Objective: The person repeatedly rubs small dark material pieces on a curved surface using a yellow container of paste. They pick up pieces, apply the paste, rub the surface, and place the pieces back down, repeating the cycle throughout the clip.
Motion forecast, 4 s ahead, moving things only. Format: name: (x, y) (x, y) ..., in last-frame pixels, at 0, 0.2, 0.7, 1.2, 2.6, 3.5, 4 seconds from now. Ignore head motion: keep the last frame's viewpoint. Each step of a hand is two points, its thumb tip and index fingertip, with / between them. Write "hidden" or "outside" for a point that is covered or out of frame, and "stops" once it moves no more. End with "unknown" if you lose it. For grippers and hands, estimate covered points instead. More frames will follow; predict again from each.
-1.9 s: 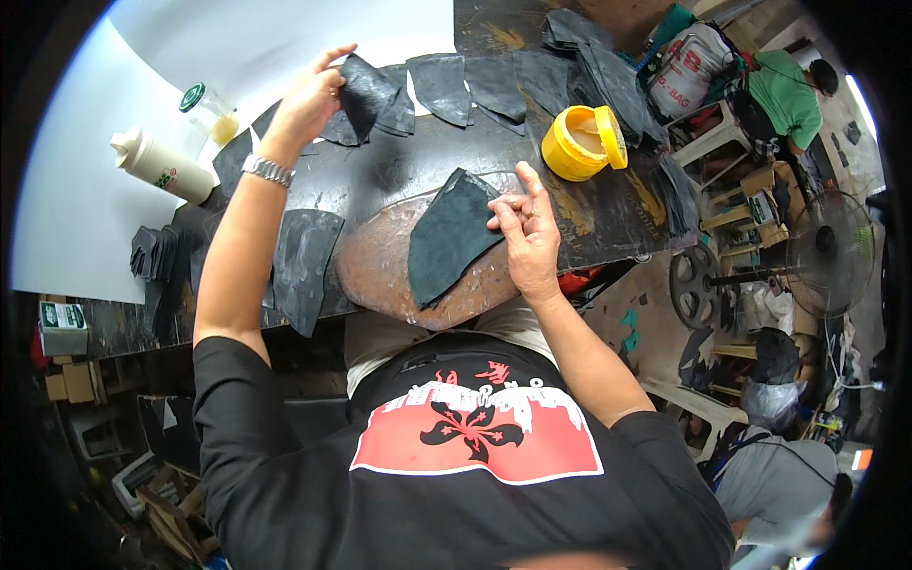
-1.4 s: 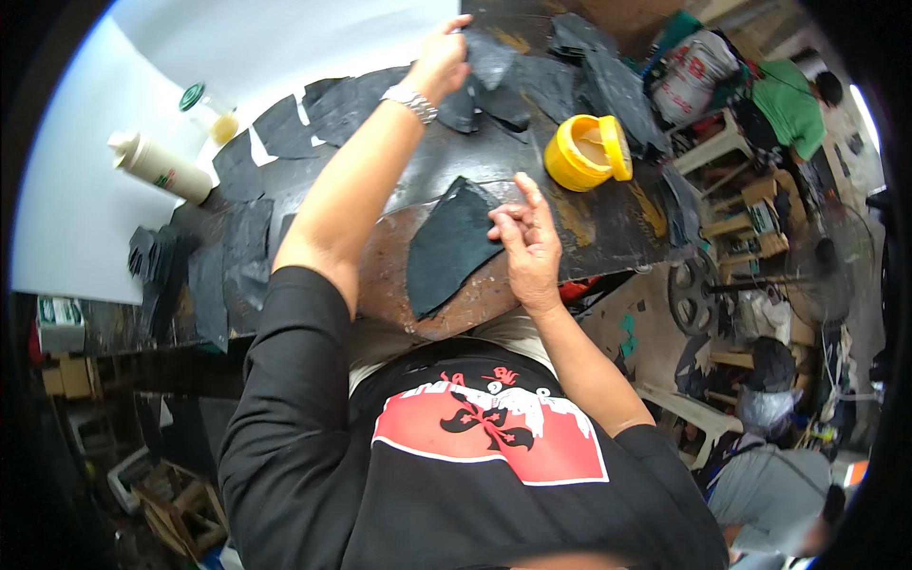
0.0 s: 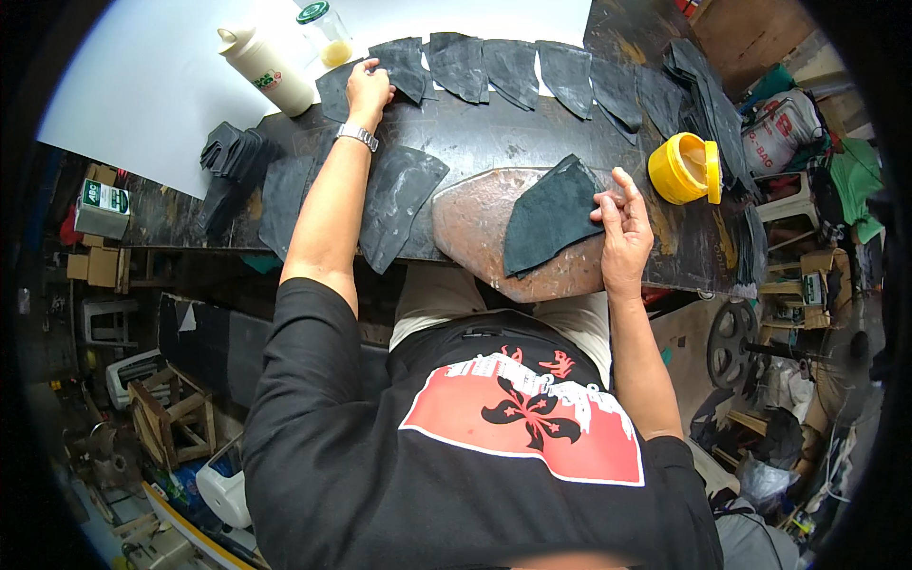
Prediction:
left hand: (381, 72)/(377, 61) (380, 69)/(373, 55) (388, 79)/(380, 58) (379, 74)/(379, 39) (334, 155)/(338, 140) (341, 170)/(343, 156) (349, 172)/(352, 161)
right hand: (601, 200)/(615, 170) (601, 194)/(612, 167) (604, 193)/(613, 166) (613, 190)/(626, 162) (676, 158)/(688, 178) (475, 103)/(443, 86) (463, 98)/(440, 83)

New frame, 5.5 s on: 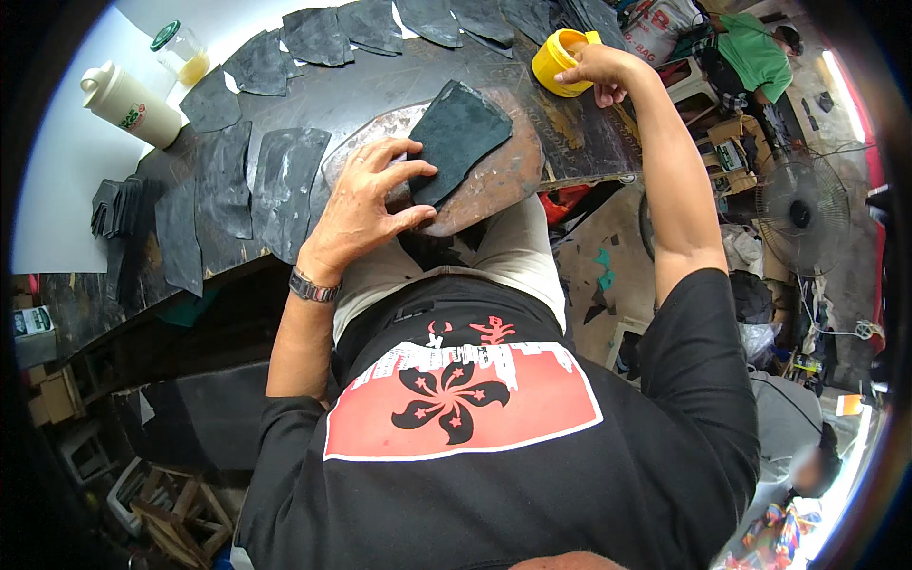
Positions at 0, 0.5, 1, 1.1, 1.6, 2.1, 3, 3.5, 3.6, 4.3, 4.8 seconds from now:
left hand: (427, 210)/(430, 170) (437, 205)/(434, 166) (436, 205)/(432, 162) (437, 205)/(431, 162) (413, 163)/(430, 133) (405, 160)/(423, 128) (407, 162)/(423, 129) (406, 164)/(404, 141) stops
right hand: (553, 77)/(578, 75) (513, 138)/(505, 75) (507, 119)/(512, 61) (507, 117)/(501, 80) (453, 175)/(494, 117) unknown

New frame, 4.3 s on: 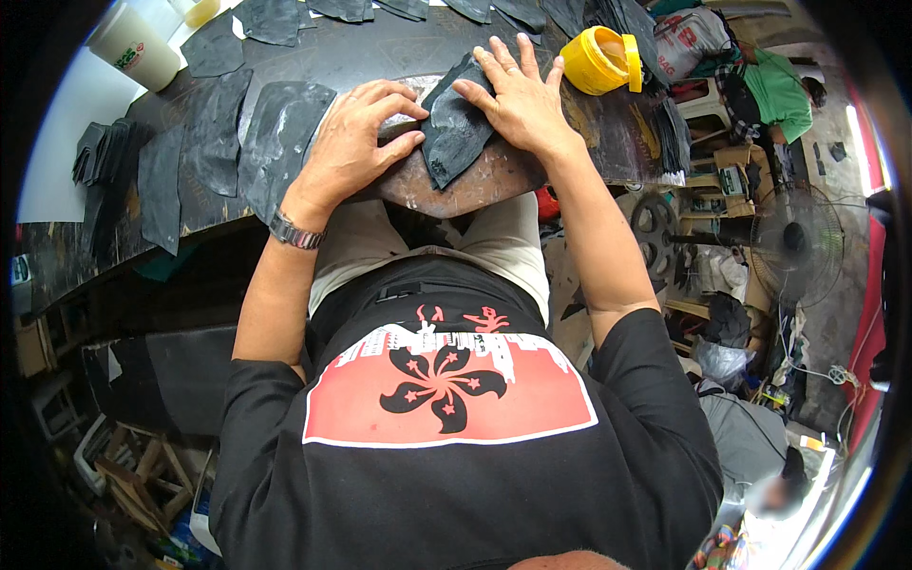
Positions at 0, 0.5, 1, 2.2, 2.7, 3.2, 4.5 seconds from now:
left hand: (413, 136)/(418, 112) (413, 138)/(415, 113) (415, 138)/(417, 114) (415, 135)/(406, 61) (416, 134)/(406, 61) (386, 120)/(420, 95) (445, 81)/(476, 54)
right hand: (454, 92)/(476, 50) (461, 101)/(459, 59) (545, 61)/(527, 54) (464, 115)/(451, 101) (447, 136)/(449, 80) (445, 205)/(422, 150) (514, 121)/(548, 79)

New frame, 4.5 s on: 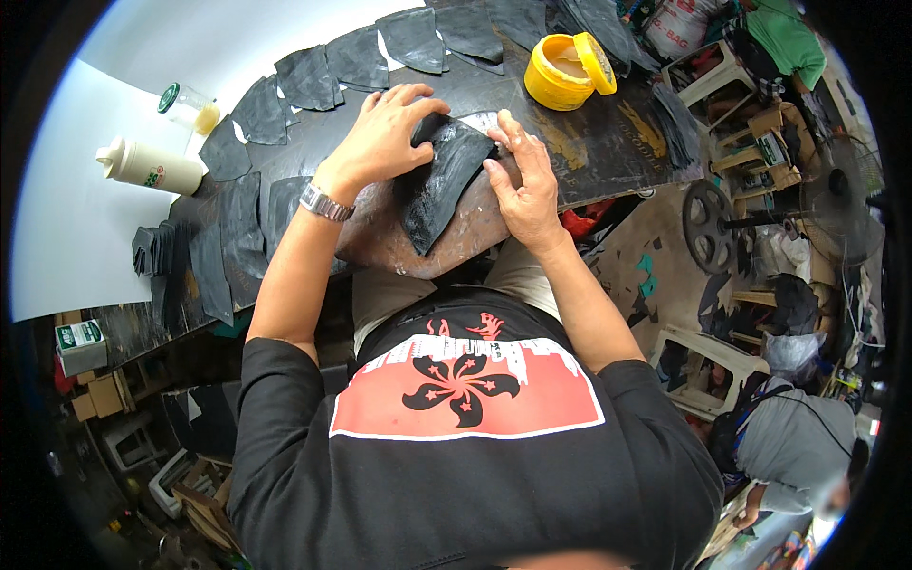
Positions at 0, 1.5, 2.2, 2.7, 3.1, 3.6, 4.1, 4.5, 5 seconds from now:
dark leather piece: (443, 178) (518, 8) (523, 21) stops
left hand: (420, 142)/(441, 107) outside outside (406, 111)/(387, 58) (426, 221)/(422, 169) (440, 227)/(418, 165) (444, 227)/(425, 179) (419, 192)/(424, 158) (410, 190)/(422, 155)
right hand: (489, 165)/(506, 114) (497, 181)/(535, 133) (487, 194)/(512, 142) (496, 176)/(519, 130) (517, 148)/(518, 119) (538, 84)/(563, 72) (559, 96)/(581, 83) (482, 179)/(485, 138) (469, 189)/(485, 128)

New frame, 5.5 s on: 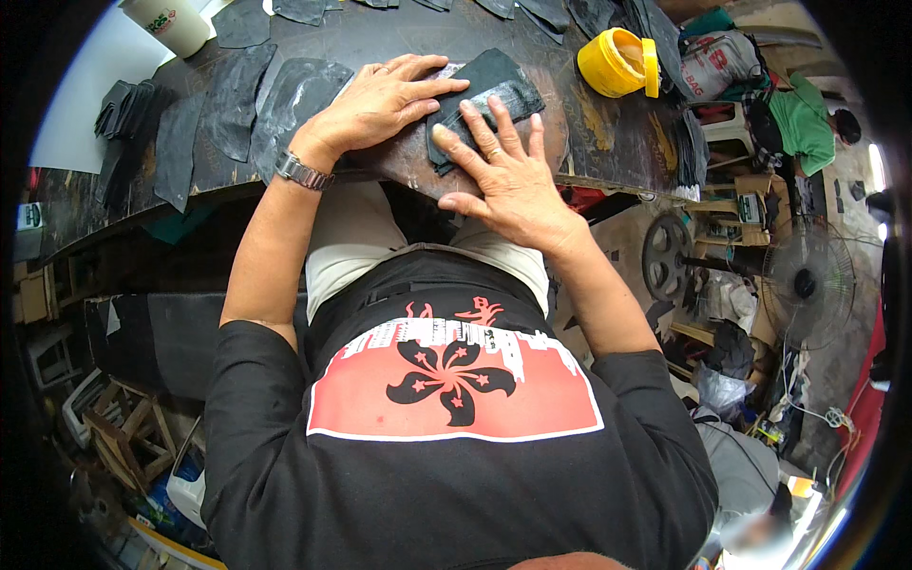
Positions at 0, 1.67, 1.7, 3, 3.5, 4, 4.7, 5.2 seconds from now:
dark leather piece: (484, 100) (484, 100) (484, 100) (476, 115) (479, 112) (487, 106) outside outside
left hand: (431, 107)/(460, 84) (426, 128)/(422, 81) (424, 127)/(419, 77) (471, 73)/(486, 46) (471, 75)/(488, 57) (471, 58)/(490, 39) outside outside
right hand: (440, 204)/(437, 134) (443, 164)/(436, 93) (440, 171)/(431, 100) (461, 182)/(450, 129) (593, 106)/(600, 82) (588, 113)/(608, 90) (550, 121)/(591, 92) (547, 123)/(583, 93)

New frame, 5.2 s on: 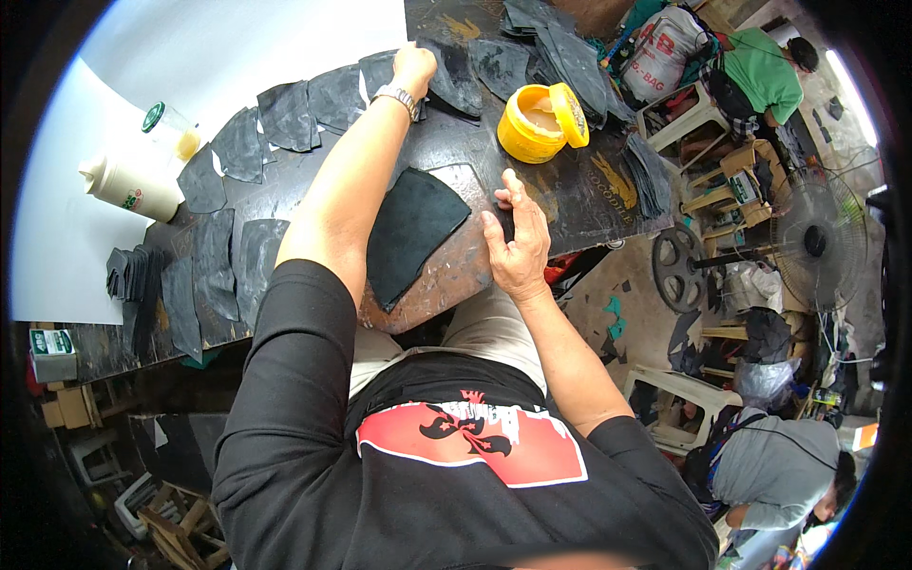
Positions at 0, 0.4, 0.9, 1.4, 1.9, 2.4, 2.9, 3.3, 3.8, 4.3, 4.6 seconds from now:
left hand: (428, 51)/(424, 44) (443, 36)/(411, 11) (385, 229)/(377, 171) (334, 227)/(321, 202) (338, 229)/(332, 211) (357, 253)/(343, 227) (383, 273)/(370, 226) (393, 246)/(392, 209) (381, 236)/(391, 206) stops
right hand: (485, 215)/(509, 173) (482, 214)/(508, 173) (501, 187)/(512, 157) (427, 100)/(439, 59) (430, 84)/(450, 49) (508, 132)/(532, 103) (515, 130)/(547, 135) (534, 162)/(557, 149) (453, 239)/(474, 180) (445, 248)/(454, 179) (429, 290)/(410, 229)

